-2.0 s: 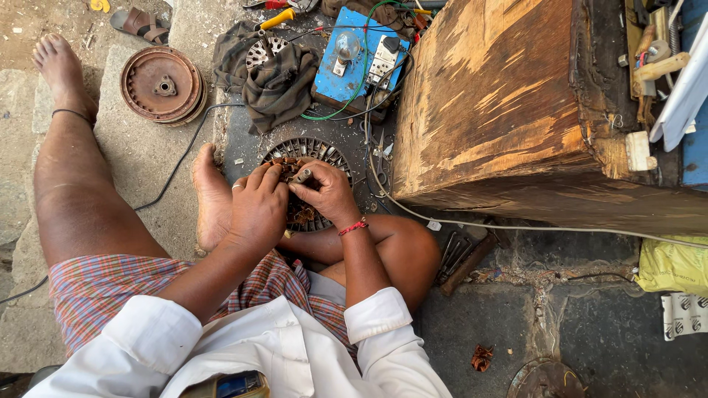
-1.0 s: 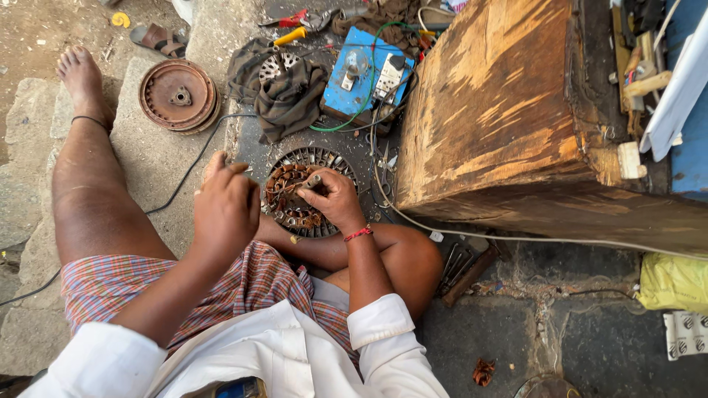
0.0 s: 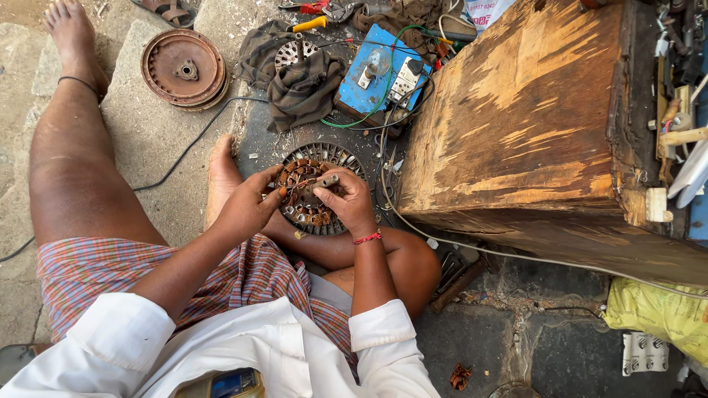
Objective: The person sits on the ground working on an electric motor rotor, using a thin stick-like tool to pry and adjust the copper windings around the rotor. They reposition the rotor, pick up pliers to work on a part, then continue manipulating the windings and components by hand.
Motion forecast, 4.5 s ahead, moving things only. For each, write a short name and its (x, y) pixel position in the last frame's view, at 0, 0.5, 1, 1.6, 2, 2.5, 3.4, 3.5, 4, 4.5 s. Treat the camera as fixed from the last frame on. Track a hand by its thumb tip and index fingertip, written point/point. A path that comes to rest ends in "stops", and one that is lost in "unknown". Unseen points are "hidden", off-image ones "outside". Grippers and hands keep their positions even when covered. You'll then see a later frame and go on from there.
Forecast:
small piece of copper wire: hidden hidden hidden (254, 159) (258, 129) (246, 114) (296, 237) (297, 235) (353, 232) (420, 261)
left hand: (285, 189)/(280, 163) (285, 190)/(282, 164) (299, 187)/(290, 178) (250, 154)/(250, 154) (254, 133)/(249, 130) (241, 116)/(239, 114) (297, 243)/(299, 243) (298, 241)/(302, 240) (267, 184)/(274, 182) (241, 121)/(236, 117)
right hand: (316, 189)/(320, 185) (318, 191)/(320, 181) (314, 191)/(319, 181) (309, 185)/(315, 179) (304, 185)/(310, 178) (310, 190)/(313, 182) (287, 262)/(291, 231) (290, 256)/(290, 226) (360, 236)/(364, 233) (434, 257)/(435, 247)

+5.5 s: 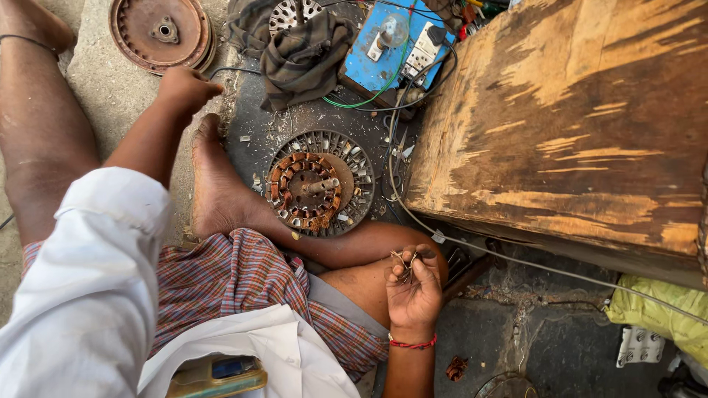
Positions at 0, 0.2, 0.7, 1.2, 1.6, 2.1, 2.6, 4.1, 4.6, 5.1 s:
motor rotor with copper windings: (304, 190) (304, 190) (304, 190) (304, 190) (304, 189) (262, 167) (265, 169) hidden hidden (275, 182)
small piece of copper wire: (405, 263) (401, 265) (351, 281) (351, 239) (351, 211) (351, 179) (364, 184) outside hidden hidden
left hand: (236, 83)/(224, 85) (268, 119)/(263, 121) (344, 290)/(348, 274) (279, 204)/(253, 169) (299, 187)/(279, 155) (249, 161)/(248, 142) (257, 177)/(232, 145) unknown
right hand: (419, 262)/(419, 250) (415, 265)/(415, 254) (363, 266)/(354, 264) (395, 227)/(392, 219) (366, 182)/(370, 196) (352, 173)/(353, 178) (353, 200)/(360, 198) (515, 389)/(508, 385) (478, 383)/(478, 379) (491, 310)/(493, 301)

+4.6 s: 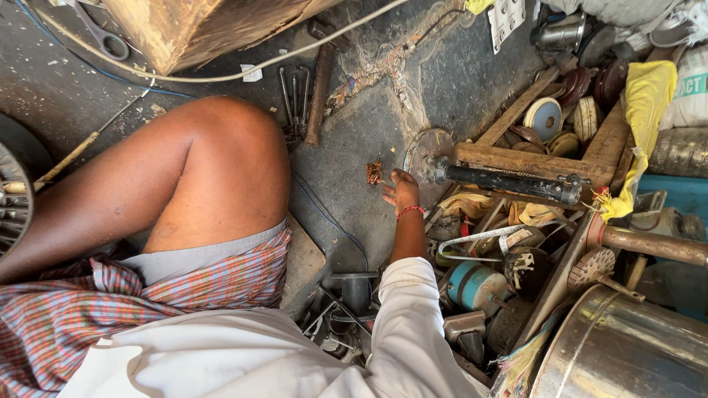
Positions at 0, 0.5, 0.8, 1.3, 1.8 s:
right hand: (391, 165)/(391, 160) (344, 106)/(340, 94) (57, 157)/(24, 132) outside outside

